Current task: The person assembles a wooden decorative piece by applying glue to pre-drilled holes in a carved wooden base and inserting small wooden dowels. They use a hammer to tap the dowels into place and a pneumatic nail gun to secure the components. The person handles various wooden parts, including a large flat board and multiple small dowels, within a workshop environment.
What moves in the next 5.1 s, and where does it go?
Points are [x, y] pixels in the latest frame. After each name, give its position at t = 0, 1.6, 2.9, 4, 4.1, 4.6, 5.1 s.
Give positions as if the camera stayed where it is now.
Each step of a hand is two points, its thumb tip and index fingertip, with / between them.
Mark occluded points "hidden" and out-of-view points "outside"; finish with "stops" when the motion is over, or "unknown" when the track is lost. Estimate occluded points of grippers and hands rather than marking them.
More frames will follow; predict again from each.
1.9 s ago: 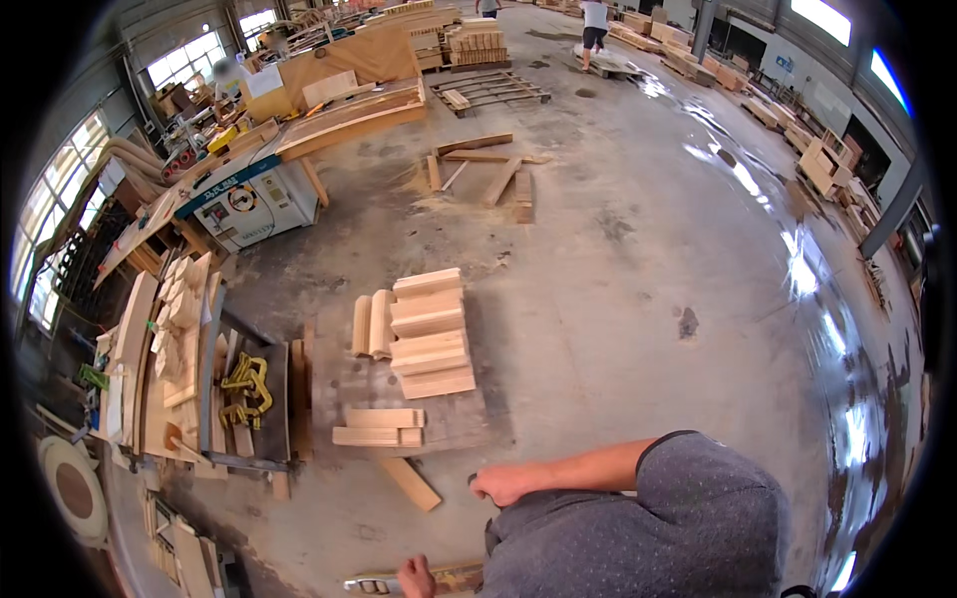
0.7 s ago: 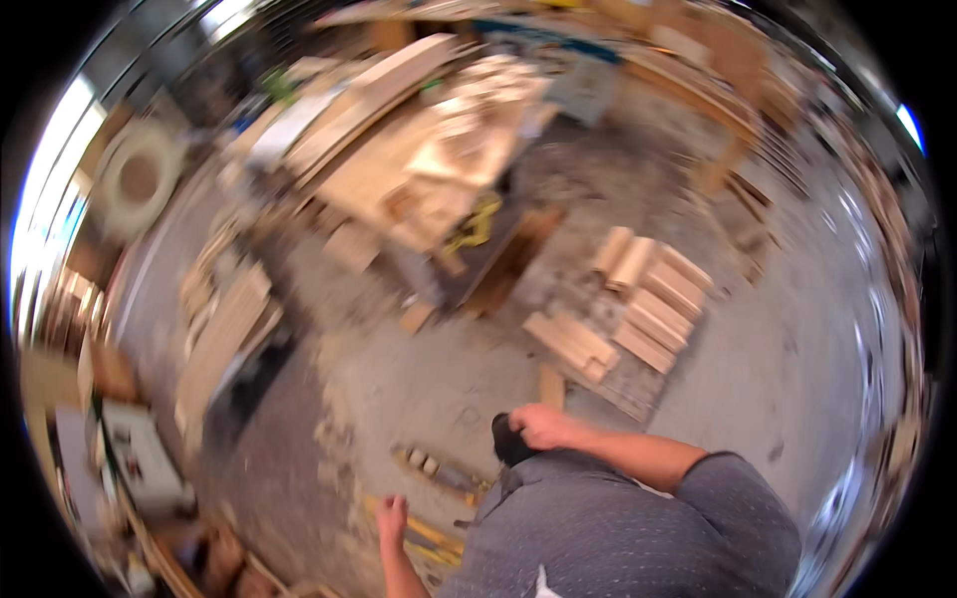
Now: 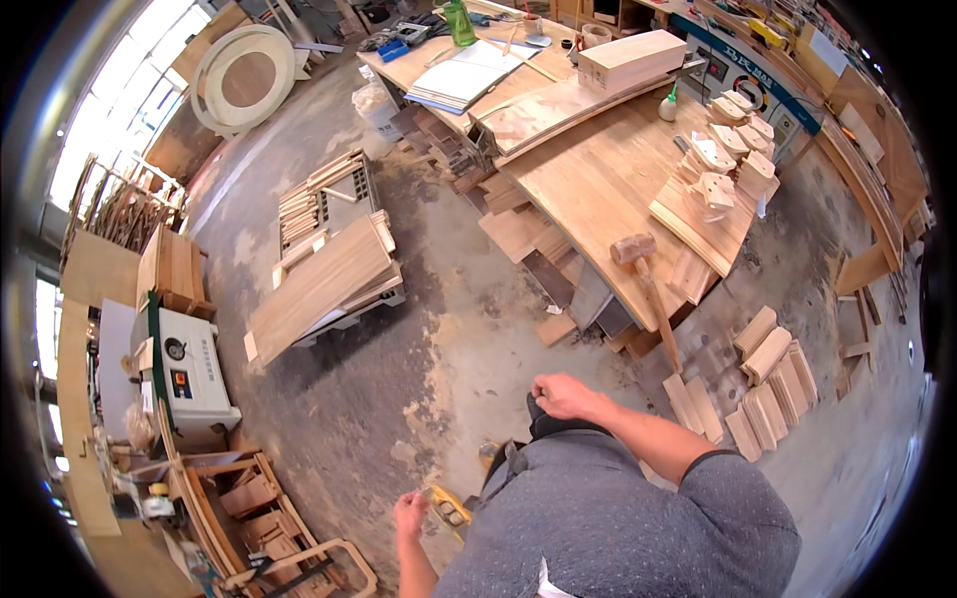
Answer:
left hand: [419, 493]/[423, 495] [376, 242]/[373, 248] [362, 248]/[363, 256] [357, 257]/[358, 266] [358, 258]/[358, 266] [346, 240]/[342, 248] [408, 147]/[410, 151]
right hand: [543, 399]/[538, 393] [533, 173]/[534, 183] [514, 134]/[525, 151] [512, 133]/[523, 151] [511, 134]/[520, 151] [486, 138]/[495, 151] [478, 131]/[489, 145]

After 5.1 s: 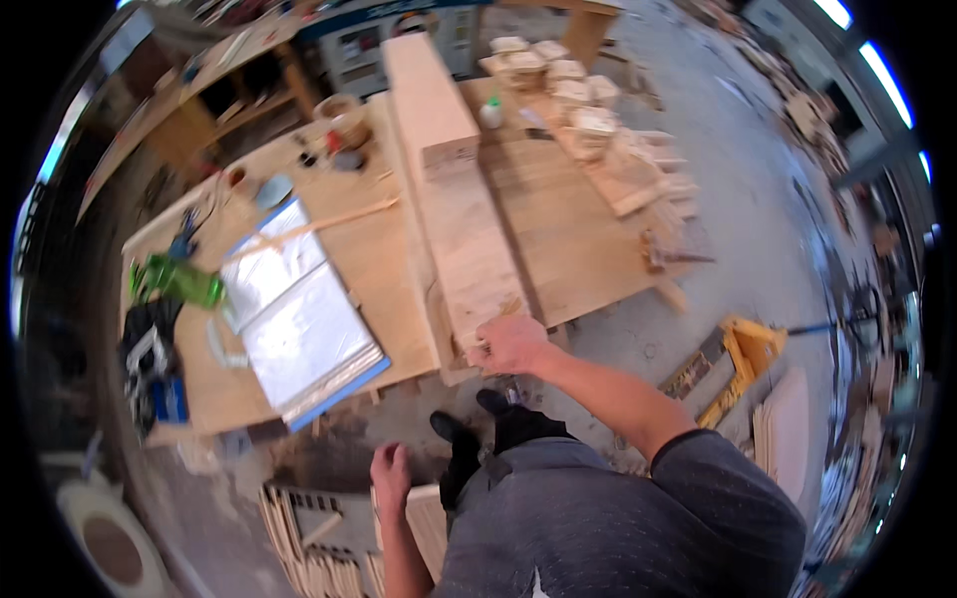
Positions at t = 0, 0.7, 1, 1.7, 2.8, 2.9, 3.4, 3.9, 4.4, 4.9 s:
large flat wooden board stack: [426, 526] [426, 526] [426, 526] [426, 526] [441, 552] [451, 553] [451, 577] [447, 583] outside outside
left hand: [403, 450]/[399, 447] [509, 522]/[520, 523] [540, 529]/[548, 527] [515, 536]/[519, 532] [461, 542]/[463, 534] [469, 546]/[467, 539] [477, 565]/[468, 555] [467, 577]/[459, 571] [510, 594]/[500, 586] outside
right hand: [475, 352]/[490, 345] [483, 313]/[493, 307] [478, 289]/[486, 279] [414, 489]/[407, 476] [381, 460]/[385, 446] [391, 467]/[395, 451] [393, 497]/[395, 475] [369, 520]/[372, 498] [373, 577]/[366, 553] outside/[389, 592]

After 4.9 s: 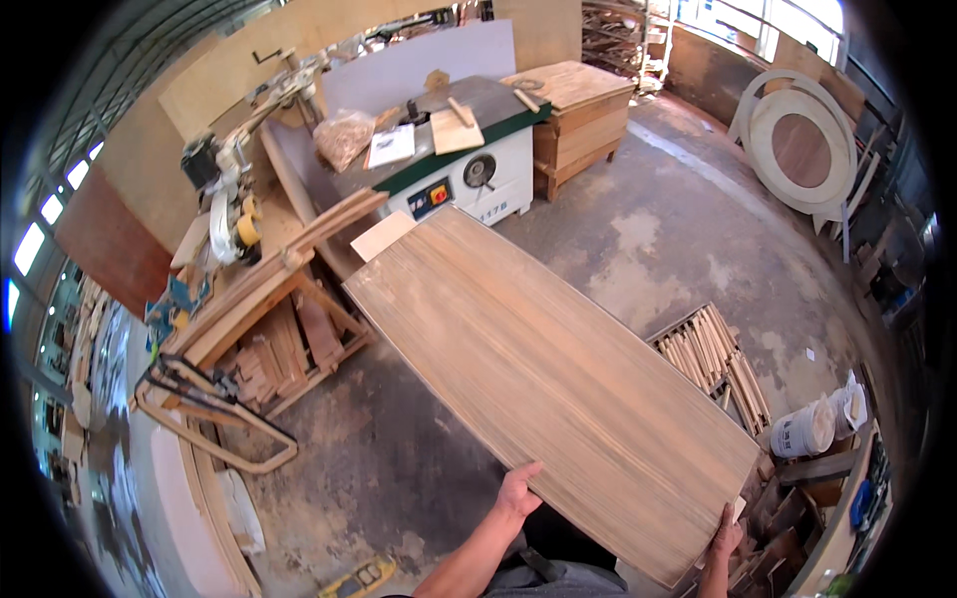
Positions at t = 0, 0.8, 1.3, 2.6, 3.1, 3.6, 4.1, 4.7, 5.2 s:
large flat wooden board stack: [553, 381] [566, 186] [580, 138] [515, 81] [507, 83] [572, 100] stops
grooved wooden slat: [461, 112] [461, 112] [461, 112] [461, 112] [454, 111] [452, 118] [549, 271] [533, 477] [615, 592]
left hand: [538, 464]/[549, 452] [537, 220]/[550, 225] [555, 146]/[565, 156] [447, 169]/[448, 174] [466, 135]/[457, 138] [457, 136]/[457, 139] [492, 251]/[503, 267] [508, 407]/[495, 412] [604, 527]/[578, 535]
right hand: [729, 505]/[724, 511] [683, 362]/[676, 379] [640, 248]/[637, 275] [490, 117]/[479, 119] [480, 120]/[470, 123] [543, 185]/[541, 192] [525, 269]/[529, 277] [518, 450]/[522, 458] [598, 570]/[601, 572]

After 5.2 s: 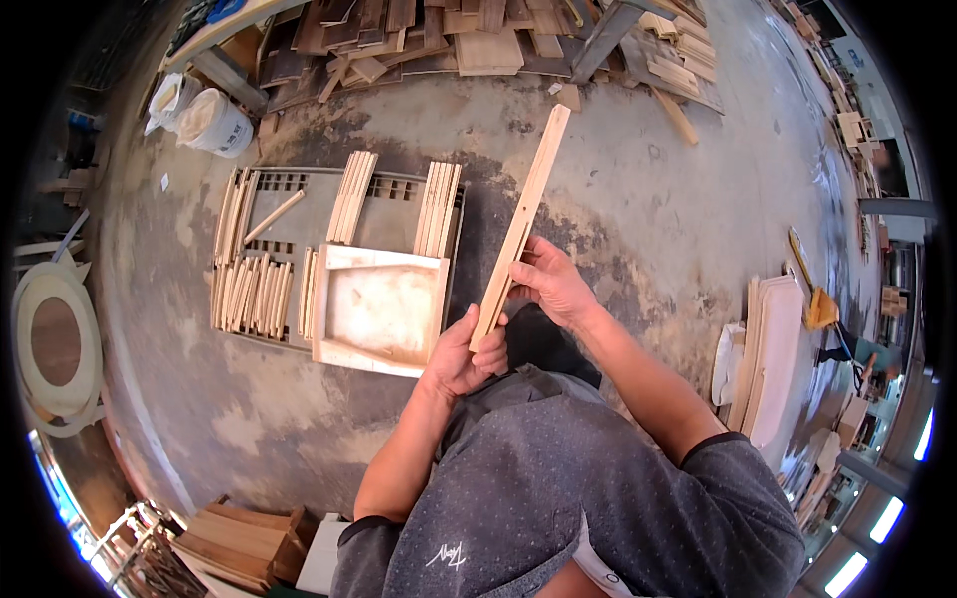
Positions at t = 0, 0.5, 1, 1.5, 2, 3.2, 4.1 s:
grooved wooden slat: [519, 227] [503, 124] [476, 161] [426, 164] [409, 163] [387, 235] [408, 243]
grooved wooden slat: [274, 217] [274, 217] [274, 217] [274, 217] [274, 217] [274, 217] [294, 216]
left hand: [471, 301]/[503, 319] [546, 173]/[545, 174] [521, 146]/[532, 158] [481, 184]/[485, 189] [480, 154]/[487, 160] [397, 211]/[399, 217] [408, 229]/[408, 232]
right hand: [513, 263]/[505, 244] [524, 152]/[512, 148] [502, 157]/[500, 164] [462, 142]/[457, 145] [445, 134]/[440, 136] [301, 196]/[288, 193] [308, 188]/[302, 184]

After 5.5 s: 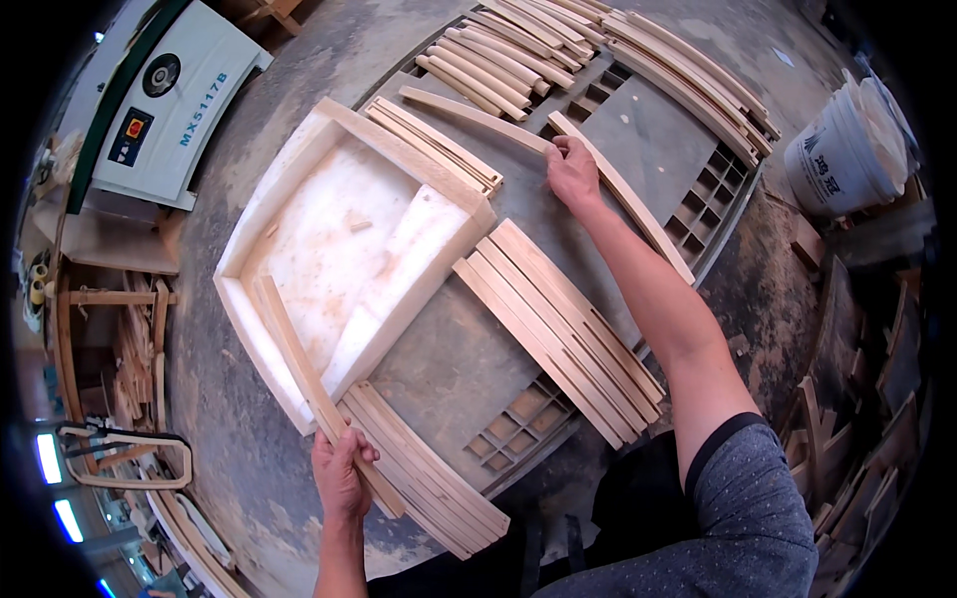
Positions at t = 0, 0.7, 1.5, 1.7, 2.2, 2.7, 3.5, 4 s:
grooved wooden slat: [321, 401] [321, 413] [296, 437] [340, 452] [543, 330] [589, 313] [548, 340] [548, 340]
grooved wooden slat: [440, 138] [443, 135] [465, 148] stops
left hand: [348, 429]/[347, 420] [348, 441]/[344, 430] [313, 447]/[316, 442] [350, 450]/[350, 442] [429, 459]/[391, 434] [415, 466]/[403, 461] [438, 451]/[373, 463] [436, 450]/[375, 455]
right hand: [548, 147]/[552, 143] [508, 175]/[495, 164] [549, 198]/[551, 196] [535, 263]/[542, 266] [551, 349]/[553, 334] [575, 346]/[589, 292] [548, 395]/[547, 311] [531, 406]/[539, 320]

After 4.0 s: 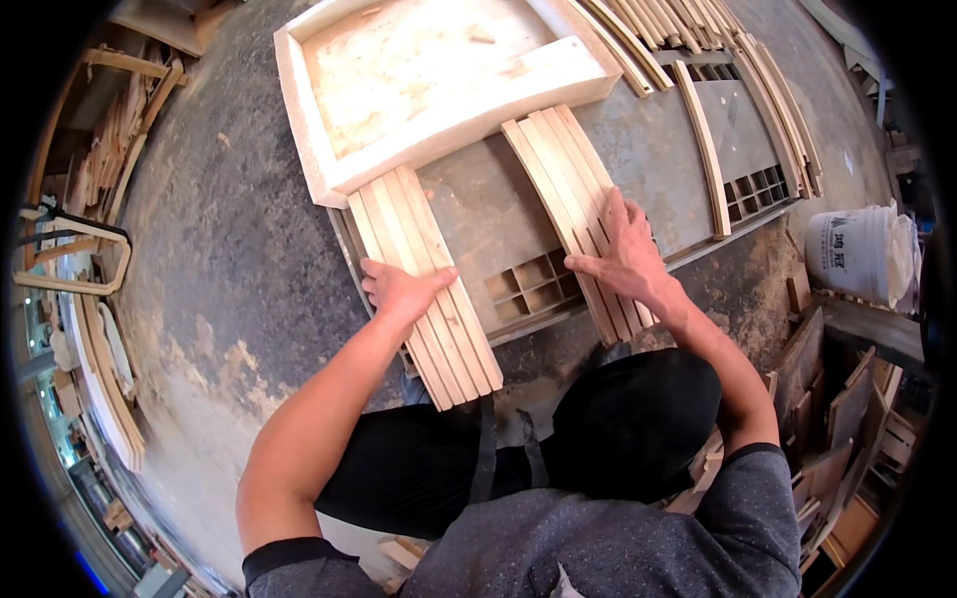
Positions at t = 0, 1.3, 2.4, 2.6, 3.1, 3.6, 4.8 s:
grooved wooden slat: [389, 305] [392, 296] [283, 446] [312, 485] [288, 515] hidden hidden
grooved wooden slat: [559, 227] [559, 227] [559, 227] [559, 227] [564, 254] hidden hidden
left hand: [450, 275]/[369, 265] [392, 271]/[386, 276] [268, 404]/[267, 390] [295, 448]/[293, 425] [279, 475]/[282, 455] unknown
right hand: [576, 261]/[618, 189] [626, 255]/[638, 229] [558, 248]/[562, 240] [556, 262]/[563, 248] [569, 271]/[573, 268] unknown

